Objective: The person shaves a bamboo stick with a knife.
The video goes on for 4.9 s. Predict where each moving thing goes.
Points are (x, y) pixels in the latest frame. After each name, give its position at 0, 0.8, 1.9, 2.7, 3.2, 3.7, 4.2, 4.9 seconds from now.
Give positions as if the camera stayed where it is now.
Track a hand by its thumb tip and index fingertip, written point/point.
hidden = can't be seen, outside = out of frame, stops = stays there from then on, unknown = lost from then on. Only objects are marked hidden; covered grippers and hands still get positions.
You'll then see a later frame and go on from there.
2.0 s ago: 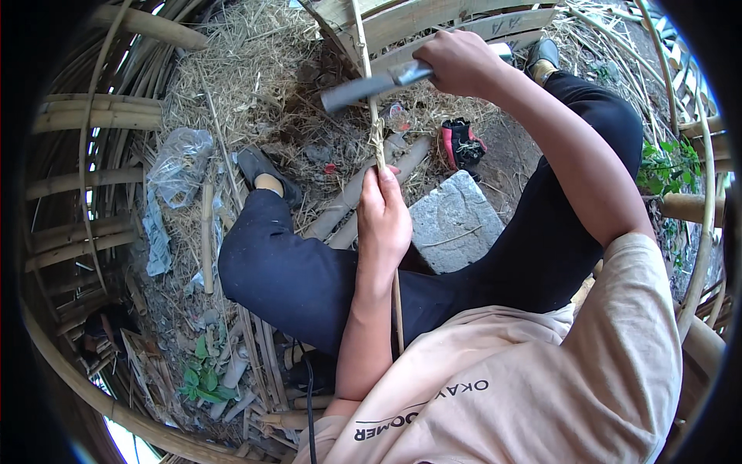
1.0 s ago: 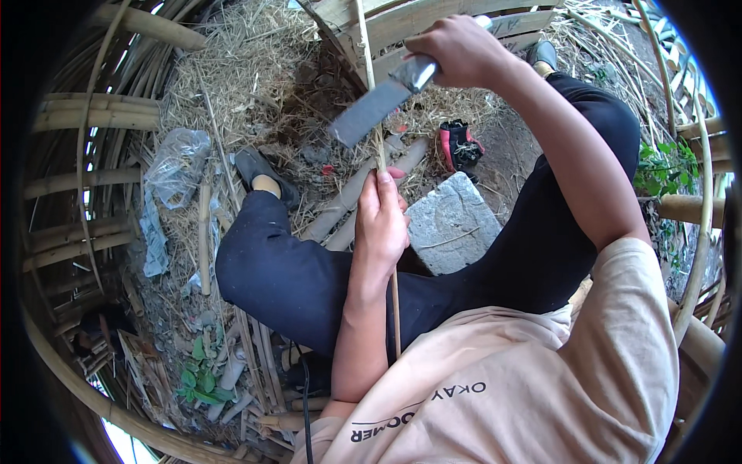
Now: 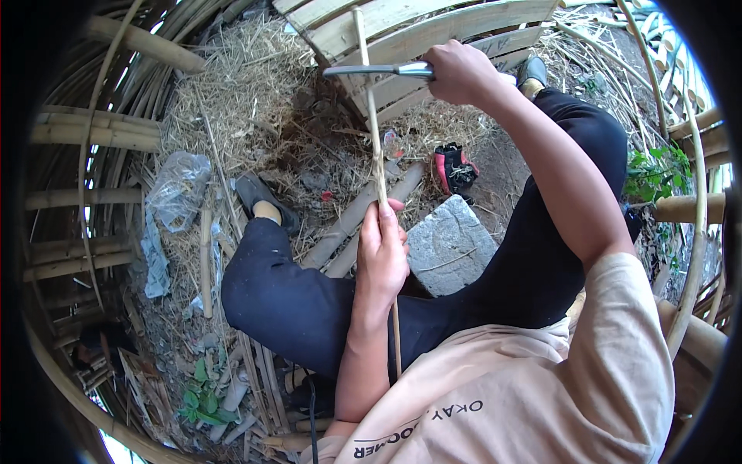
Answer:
thin bamboo stick: (380, 180) (380, 150) (401, 141) (392, 143) (350, 163) (306, 160) (302, 163) (321, 172)
broad-bladed steel knife: (400, 70) (415, 11) (390, 70) (404, 50) (379, 88) (350, 158) (339, 157) (342, 101)
left hand: (384, 204)/(400, 209) (382, 212)/(395, 223) (372, 179)/(419, 194) (383, 135)/(401, 135) (332, 161)/(356, 160) (302, 173)/(310, 168) (304, 176)/(312, 169) (303, 170)/(319, 163)
right hand: (440, 79)/(432, 75) (465, 23)/(471, 26) (448, 65)/(437, 56) (467, 51)/(469, 49) (420, 86)/(411, 69) (391, 150)/(389, 142) (378, 136)/(376, 128) (382, 98)/(376, 90)

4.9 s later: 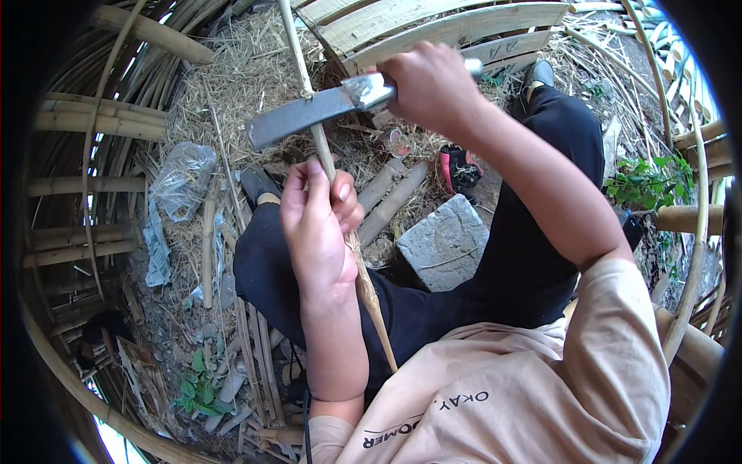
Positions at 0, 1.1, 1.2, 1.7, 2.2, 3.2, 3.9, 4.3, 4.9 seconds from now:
thin bamboo stick: (328, 166) (331, 163) (332, 159) (329, 157) (319, 157) (312, 159) (316, 165) (309, 161) (316, 166)
broad-bladed steel knife: (351, 96) (346, 135) (349, 117) (342, 120) (338, 117) (348, 116) (343, 129) (355, 99) (352, 128)
left hand: (310, 162)/(327, 156) (320, 154)/(325, 159) (323, 155)/(326, 160) (320, 159)/(326, 158) (311, 159)/(321, 158) (312, 160)/(313, 158) (315, 158)/(316, 157) (305, 161)/(307, 161) (315, 160)/(316, 159)
right hand: (392, 94)/(385, 86) (397, 123)/(397, 114) (398, 113)/(394, 102) (390, 111)/(392, 104) (391, 116)/(382, 107) (393, 117)/(389, 109) (385, 112)/(379, 105) (391, 106)/(388, 99) (397, 112)/(391, 104)

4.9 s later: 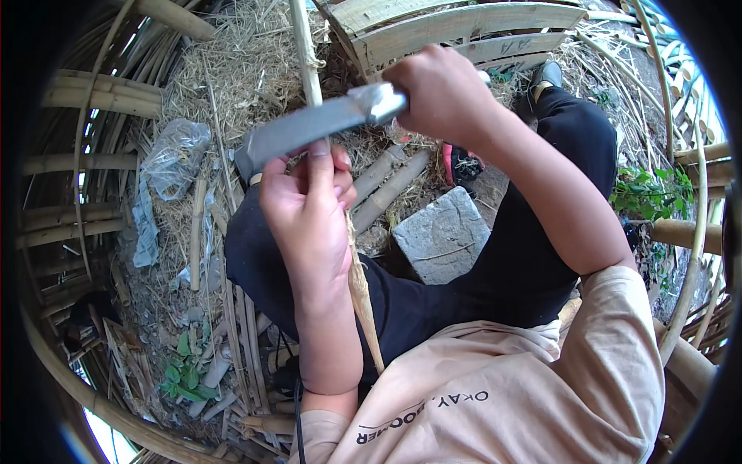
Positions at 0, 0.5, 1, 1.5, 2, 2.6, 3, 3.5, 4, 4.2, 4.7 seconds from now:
thin bamboo stick: (321, 144) (328, 130) (339, 136) (332, 138) (336, 136) (335, 142) (350, 134) (376, 145) (382, 140) (389, 136) (398, 139)
broad-bladed steel knife: (359, 108) (375, 65) (369, 97) (365, 99) (371, 58) (431, 20) (390, 67) (398, 60) (405, 52) (411, 50) (412, 66)
left hand: (320, 137)/(321, 136) (325, 135)/(326, 132) (347, 141)/(355, 117) (340, 149)/(338, 127) (343, 143)/(345, 124) (348, 149)/(350, 128) (352, 141)/(360, 133) (380, 148)/(388, 141) (397, 138)/(406, 151) (402, 134)/(419, 154) (412, 141)/(421, 159)
right hand: (409, 95)/(403, 87) (419, 77)/(412, 64) (426, 99)/(419, 87) (419, 92)/(419, 89) (429, 55)/(428, 54) (445, 38)/(444, 33) (437, 65)/(433, 61) (465, 23)/(474, 24) (456, 60)/(458, 56) (461, 61)/(460, 56) (463, 70)/(457, 62)

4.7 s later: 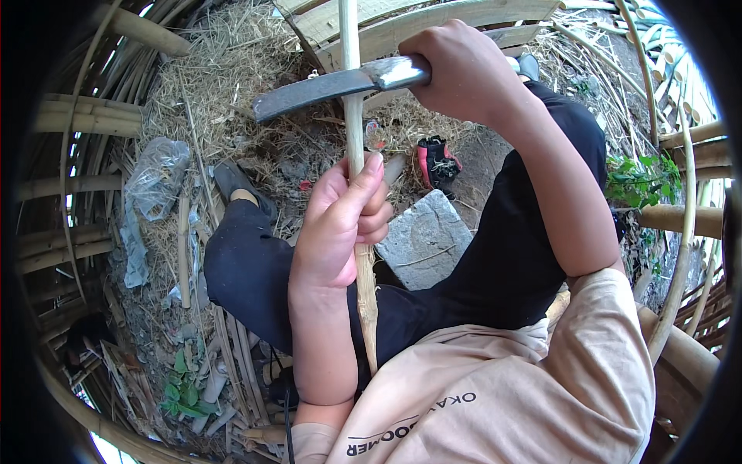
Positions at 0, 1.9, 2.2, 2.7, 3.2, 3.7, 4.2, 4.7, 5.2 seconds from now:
thin bamboo stick: (356, 157) (327, 156) (346, 165) (325, 172) (326, 185) (330, 183) (320, 181) (319, 171) (321, 172)
broad-bladed steel knife: (371, 77) (349, 82) (382, 16) (348, 70) (369, 22) (366, 6) (351, 16) (352, 47) (369, 2)
left hand: (370, 158)/(380, 174) (331, 151)/(343, 169) (355, 164)/(366, 181) (342, 158)/(351, 181) (338, 181)/(355, 200) (332, 183)/(358, 209) (321, 179)/(349, 201) (325, 175)/(350, 194) (333, 175)/(350, 195)
right hand: (424, 75)/(418, 67) (397, 77)/(392, 67) (437, 28)/(441, 30) (399, 70)/(393, 59) (423, 28)/(423, 27) (405, 20)/(404, 14) (413, 24)/(412, 24) (414, 35)/(413, 31) (409, 24)/(411, 22)

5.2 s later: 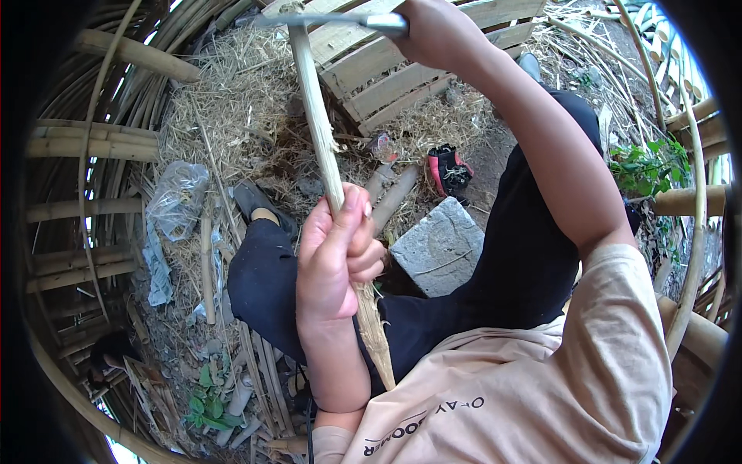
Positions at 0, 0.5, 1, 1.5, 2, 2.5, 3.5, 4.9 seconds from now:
thin bamboo stick: (333, 186) (332, 191) (334, 178) (339, 170) (332, 176) (324, 182) (321, 181) (327, 189)
broad-bladed steel knife: (364, 21) (389, 25) (350, 96) (355, 101) (354, 98) (344, 106) (346, 100) (349, 59)
left hand: (344, 188)/(361, 206) (344, 189)/(360, 204) (329, 180)/(346, 181) (334, 175)/(355, 179) (313, 174)/(347, 194) (311, 185)/(344, 208) (310, 178)/(341, 196) (321, 191)/(350, 212)
right hand: (404, 38)/(406, 36) (388, 33)/(423, 37) (403, 98)/(402, 85) (425, 93)/(429, 87) (397, 102)/(402, 90) (395, 95)/(387, 81) (401, 96)/(392, 84) (401, 57)/(397, 50)

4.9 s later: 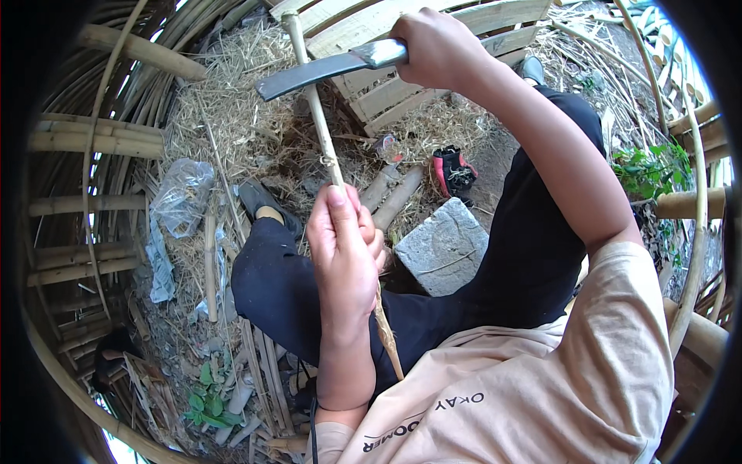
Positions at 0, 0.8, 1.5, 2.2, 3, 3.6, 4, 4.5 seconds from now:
thin bamboo stick: (337, 183) (346, 180) (354, 181) (343, 187) (339, 187) (359, 178) (347, 181) (357, 178)
broad-bladed steel knife: (359, 58) (408, 11) (382, 6) (369, 15) (382, 62) (388, 35) (393, 40) (380, 13)
left hand: (331, 184)/(360, 206) (336, 185)/(363, 206) (345, 185)/(373, 205) (331, 187)/(359, 207) (329, 189)/(356, 207) (348, 187)/(376, 210) (344, 193)/(368, 219) (348, 191)/(374, 217)
right hand: (410, 57)/(406, 51) (420, 27)/(414, 17) (426, 8)/(425, 5) (414, 24)/(415, 22) (422, 48)/(409, 36) (428, 28)/(414, 3) (426, 23)/(415, 0) (420, 23)/outside

